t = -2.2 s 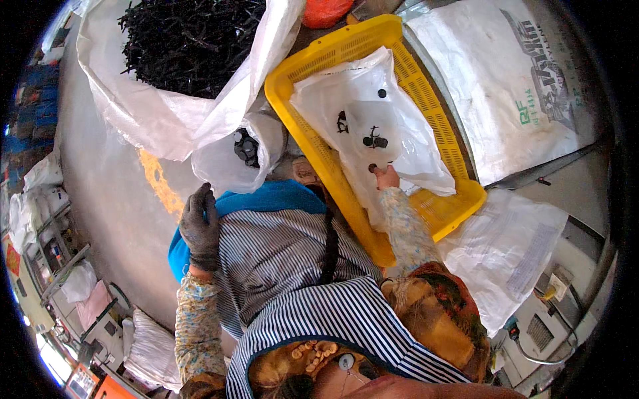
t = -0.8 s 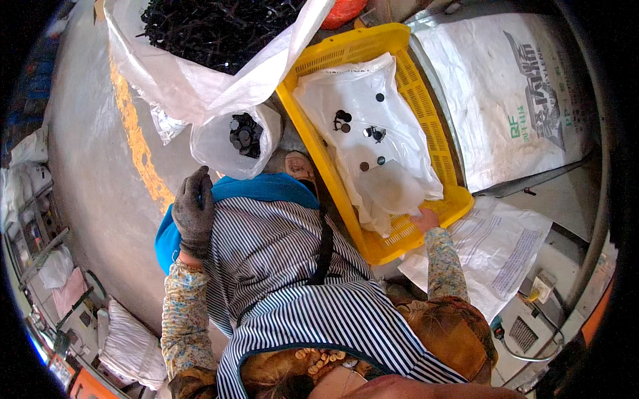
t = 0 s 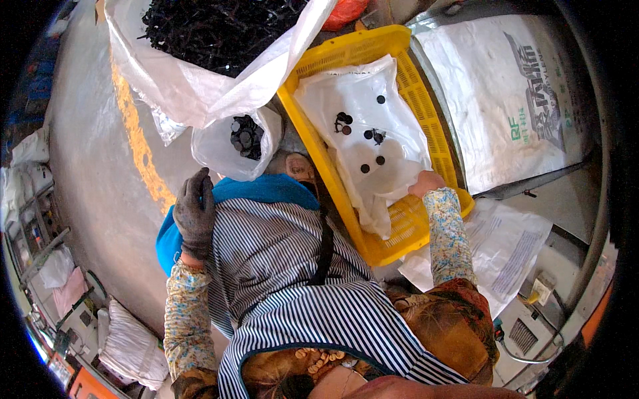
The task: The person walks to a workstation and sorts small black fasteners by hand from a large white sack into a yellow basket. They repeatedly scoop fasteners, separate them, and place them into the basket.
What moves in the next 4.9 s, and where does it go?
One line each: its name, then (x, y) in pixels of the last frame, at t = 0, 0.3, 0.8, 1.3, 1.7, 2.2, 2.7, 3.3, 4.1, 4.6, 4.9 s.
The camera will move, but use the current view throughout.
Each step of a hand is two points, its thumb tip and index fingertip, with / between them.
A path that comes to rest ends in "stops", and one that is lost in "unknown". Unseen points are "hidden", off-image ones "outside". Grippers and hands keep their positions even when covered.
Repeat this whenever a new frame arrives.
translucent plastic scoop: (380, 172) (387, 168) (382, 142) (374, 144) (398, 135) (370, 154) (356, 123) stops
bunch of small black discs: (365, 135) (360, 134) (351, 124) (350, 123) (350, 123) (350, 123) (347, 100) (361, 131) stops
right hand: (409, 189)/(420, 182) (415, 188)/(426, 182) (407, 158)/(416, 153) (377, 110)/(380, 109) (426, 160)/(430, 154) (387, 178)/(394, 168) (364, 158)/(368, 152) (339, 154)/(333, 143) (331, 155)/(330, 150) (369, 160)/(370, 147) (348, 205)/(345, 196)

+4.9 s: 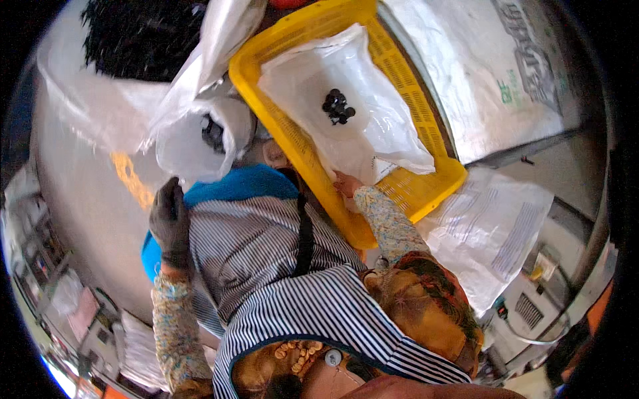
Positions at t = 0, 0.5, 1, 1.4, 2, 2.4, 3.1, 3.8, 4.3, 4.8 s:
translucent plastic scoop: (332, 97) (332, 97) (332, 97) (332, 97) (332, 97) (332, 97) (332, 97) (337, 104) (412, 110) outside
bunch of small black discs: (338, 107) (338, 107) (338, 107) (338, 107) (338, 107) (338, 107) (338, 107) (339, 114) (410, 116) outside
left hand: (178, 192)/(175, 180) (175, 187)/(173, 177) (174, 181)/(171, 170) (174, 185)/(172, 176) (183, 190)/(182, 181) (192, 182)/(195, 171) (193, 185)/(194, 172) (185, 189)/(185, 177) (188, 187)/(185, 175) (188, 179)/(180, 165)
right hand: (335, 186)/(331, 177) (403, 150)/(410, 146) (361, 155)/(366, 150) (379, 140)/(384, 135) (370, 115)/(373, 111) (365, 80)/(375, 68) (317, 140)/(316, 128) (355, 151)/(362, 142) (406, 163)/(415, 154) (433, 90)/(435, 59)

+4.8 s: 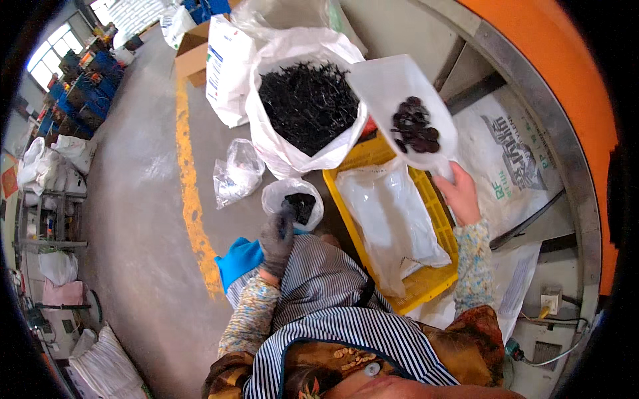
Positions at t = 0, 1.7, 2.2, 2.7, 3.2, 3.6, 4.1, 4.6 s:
translucent plastic scoop: (403, 108) (309, 120) stops
bunch of small black discs: (415, 127) (316, 149) stops
black branched plastic sprue: hidden hidden hidden (302, 103) (301, 105) (306, 105) (318, 111) (291, 108)
left hand: (290, 219)/(289, 208) (315, 144)/(312, 109) (318, 126)/(319, 100) (303, 116)/(304, 103) (299, 115)/(302, 103) (295, 107)/(303, 105) (304, 110)/(313, 106) (282, 111)/(292, 107)
right hand: (434, 180)/(436, 167) (327, 137)/(329, 126) (324, 120)/(324, 109) (327, 126)/(326, 111) (334, 123)/(335, 109) (331, 111)/(328, 102) (348, 107)/(345, 105) (323, 125)/(326, 105)

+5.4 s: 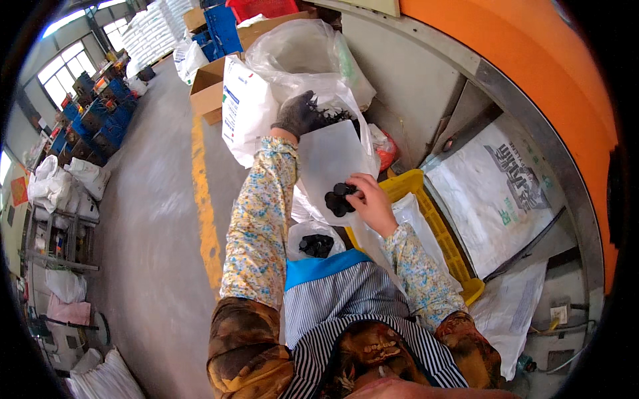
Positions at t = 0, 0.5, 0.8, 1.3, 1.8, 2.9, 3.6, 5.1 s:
translucent plastic scoop: (332, 170) (332, 170) (332, 170) (332, 170) (338, 170) (433, 211) (362, 252) (401, 278)
bunch of small black discs: (340, 199) (340, 199) (340, 199) (340, 199) (341, 198) (444, 238) (379, 256) (318, 247)
left hand: (316, 109)/(309, 98) (338, 159)/(338, 145) (343, 185)/(342, 170) (331, 166)/(334, 166) (322, 127)/(323, 119) (316, 186)/(316, 176) (308, 254)/(296, 249) (342, 179)/(345, 156)
right hand: (348, 196)/(349, 179) (346, 203)/(348, 194) (344, 178)/(345, 174) (356, 174)/(353, 162) (350, 189)/(360, 182) (464, 262)/(458, 260) (407, 255)/(413, 258) (403, 298)/(404, 299)

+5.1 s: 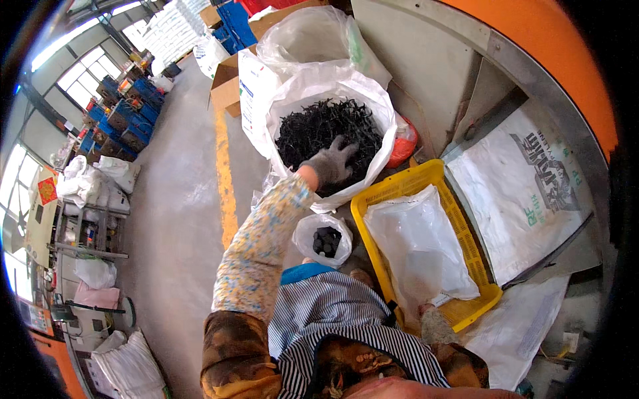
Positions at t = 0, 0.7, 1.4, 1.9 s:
left hand: (346, 172)/(350, 148) (331, 188)/(340, 171) (316, 166)/(317, 152) (287, 180)/(290, 174)
right hand: (419, 296)/(421, 296) (416, 298)/(420, 298) (364, 205)/(356, 190) (362, 225)/(360, 209)

